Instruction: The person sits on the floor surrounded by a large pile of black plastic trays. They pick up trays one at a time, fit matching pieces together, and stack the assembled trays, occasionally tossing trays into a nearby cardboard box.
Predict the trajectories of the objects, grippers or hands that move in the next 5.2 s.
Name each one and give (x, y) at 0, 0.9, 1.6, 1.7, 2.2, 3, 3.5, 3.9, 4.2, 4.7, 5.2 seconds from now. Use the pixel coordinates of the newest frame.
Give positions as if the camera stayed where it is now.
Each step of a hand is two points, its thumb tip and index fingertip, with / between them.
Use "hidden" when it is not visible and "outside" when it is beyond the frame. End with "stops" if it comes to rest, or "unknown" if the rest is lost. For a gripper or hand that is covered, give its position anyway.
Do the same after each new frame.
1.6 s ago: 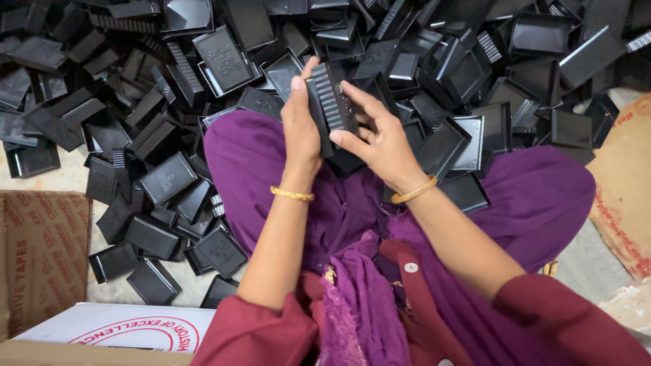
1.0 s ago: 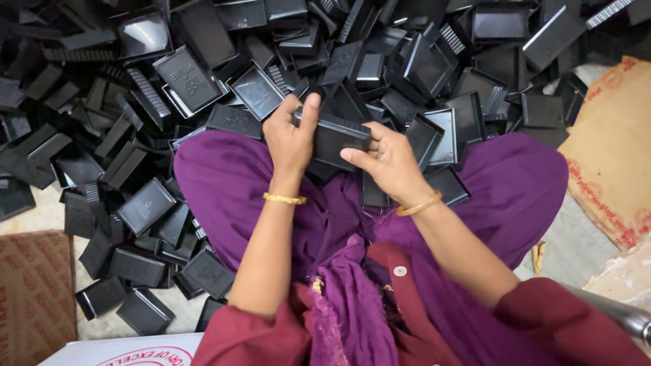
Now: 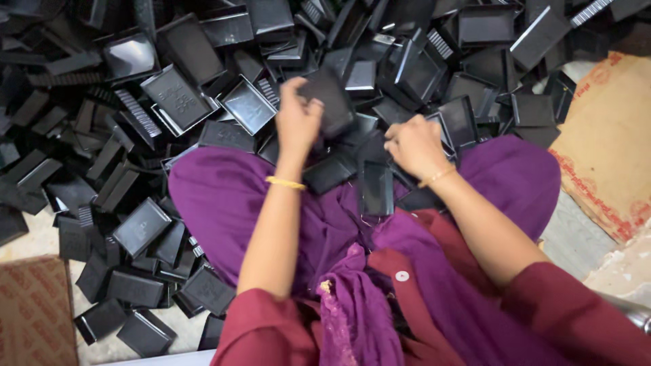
black plastic tray: (328, 102) (367, 104) (362, 126) (190, 185) hidden hidden hidden hidden hidden hidden hidden
black plastic tray: (432, 137) (373, 108) (352, 127) (184, 182) hidden hidden hidden hidden hidden hidden hidden
black plastic tray: (294, 141) (294, 141) (294, 141) (294, 141) (300, 144) (357, 30) (354, 13) (310, 6) (322, 6) (351, 25) (358, 32)
black plastic tray: hidden hidden hidden hidden hidden hidden hidden outside outside (385, 9) (386, 21)
left hand: (310, 109)/(298, 93) (350, 75)/(374, 67) (321, 111)/(312, 117) (140, 179)/(132, 160) (297, 132)/(289, 116) (343, 6)/outside outside outside outside outside outside
right hand: (389, 145)/(392, 137) (377, 121)/(392, 81) (387, 137)/(381, 119) (420, 125)/(411, 100) (393, 210)/(369, 174) (471, 136)/(470, 118) (460, 125)/(453, 116) (440, 22)/(440, 18) outside (382, 43)/(403, 24) (377, 43)/(403, 11)

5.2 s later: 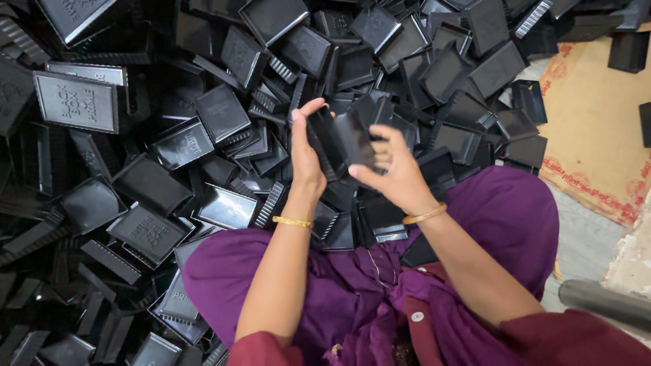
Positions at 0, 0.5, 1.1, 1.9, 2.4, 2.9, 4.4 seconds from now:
black plastic tray: (325, 140) (340, 158) (379, 152) (383, 199) hidden hidden hidden
black plastic tray: (354, 142) (342, 158) (379, 152) (383, 199) hidden hidden hidden
black plastic tray: hidden hidden hidden (443, 109) (361, 177) (332, 178) hidden
left hand: (294, 112)/(323, 102) (313, 109)/(333, 129) (313, 135)/(334, 143) (342, 188)/(317, 178) (310, 154)/(330, 135) (284, 162)/(313, 145) (271, 178)/(267, 163)
right hand: (352, 173)/(369, 130) (357, 176)/(347, 158) (391, 171)/(396, 156) (428, 126)/(445, 103) (378, 189)/(384, 175) (335, 214)/(344, 174) (353, 179)/(358, 156)

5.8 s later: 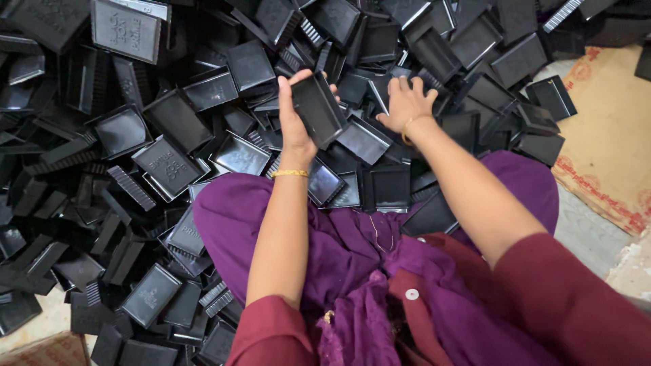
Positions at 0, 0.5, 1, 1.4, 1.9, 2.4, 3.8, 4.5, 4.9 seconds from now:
black plastic tray: (318, 110) (341, 118) (352, 134) (415, 147) hidden hidden hidden hidden hidden
black plastic tray: (390, 89) (365, 95) (354, 135) (415, 147) hidden hidden hidden hidden hidden
black embossed plastic tray: hidden hidden hidden hidden hidden (381, 77) (337, 19) outside outside
left hand: (279, 80)/(309, 72) (318, 87)/(343, 85) (331, 86)/(328, 103) (387, 117)/(379, 119) (450, 170)/(456, 137) (385, 86)/(376, 71) (323, 16)/(327, 7) outside outside
right hand: (376, 119)/(392, 80) (365, 122)/(386, 81) (360, 144)/(357, 133) (451, 149)/(448, 135) (532, 67)/(586, 65) (392, 14)/outside (497, 48)/(519, 49) (551, 22)/(552, 28) (500, 19)/(506, 10)

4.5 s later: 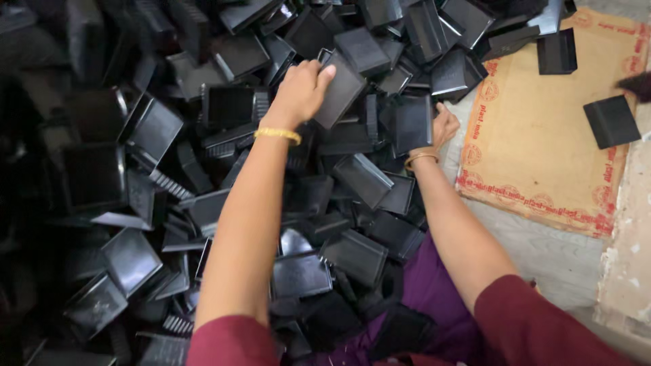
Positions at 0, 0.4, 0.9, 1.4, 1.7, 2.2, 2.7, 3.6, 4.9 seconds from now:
black embossed plastic tray: (339, 89) (347, 98) (303, 131) (184, 244) (87, 293) (107, 247) (186, 327) (405, 257) (405, 287)
left hand: (338, 62)/(325, 68) (347, 72)/(336, 80) (295, 115)/(282, 117) (160, 235)/(170, 218) (41, 306)/(66, 308) (74, 281)/(68, 266) outside/(139, 356) outside outside
right hand: (434, 94)/(439, 95) (381, 107)/(384, 92) (342, 138)/(332, 104) (232, 228)/(210, 195) outside/(145, 341) (245, 236)/(244, 186) outside/(192, 343) (425, 279)/(404, 261) (429, 323)/(410, 300)

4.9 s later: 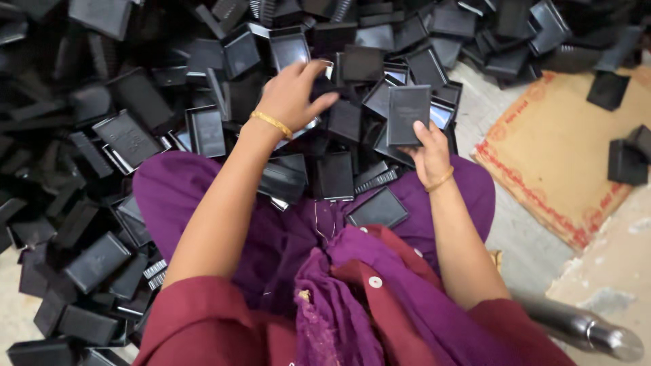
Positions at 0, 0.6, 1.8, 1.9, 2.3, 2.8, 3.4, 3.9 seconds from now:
black embossed plastic tray: (409, 114) (299, 218) (299, 218) (299, 218) (299, 218) (289, 231) (305, 239) (305, 239)
black plastic tray: hidden (188, 117) (285, 148) (288, 156) (288, 168) (289, 166) hidden hidden
black plastic tray: hidden (239, 99) (239, 99) (239, 99) (239, 99) (239, 99) (254, 118) (267, 127)
left hand: (341, 95)/(330, 60) (169, 106)/(181, 87) (254, 112)/(292, 116) (252, 115)/(287, 121) (253, 122)/(255, 139) (272, 136)/(268, 133) (237, 118)/(228, 104) (246, 125)/(245, 116)
right hand: (418, 123)/(410, 113) (282, 201)/(274, 166) (281, 169)/(294, 132) (287, 176)/(295, 140) (296, 187)/(303, 166) (301, 245)/(297, 210) (355, 209)/(349, 180) (347, 137)/(347, 127)

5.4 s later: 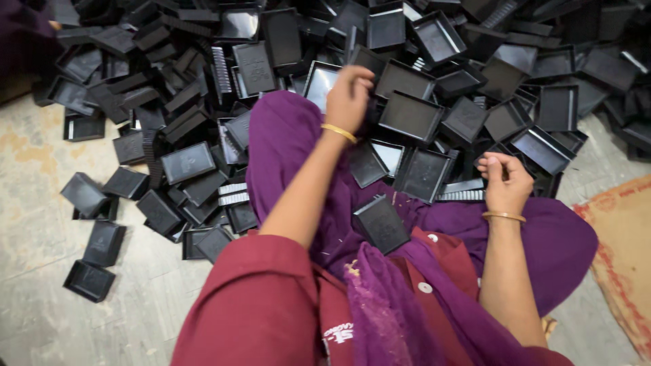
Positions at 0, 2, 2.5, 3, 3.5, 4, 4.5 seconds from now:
cardboard box with white printed side: hidden outside (362, 11) outside outside (624, 229) (624, 229)
black embossed plastic tray: (382, 224) (382, 224) (382, 224) (382, 224) (382, 224) (382, 224) (357, 203)
left hand: (358, 78)/(365, 73) outside (240, 28)/outside (645, 192)/outside (646, 146)/outside (398, 55)/(403, 52) (366, 123)/(370, 112)
right hand: (492, 157)/(489, 154) (539, 59)/(532, 34) unknown

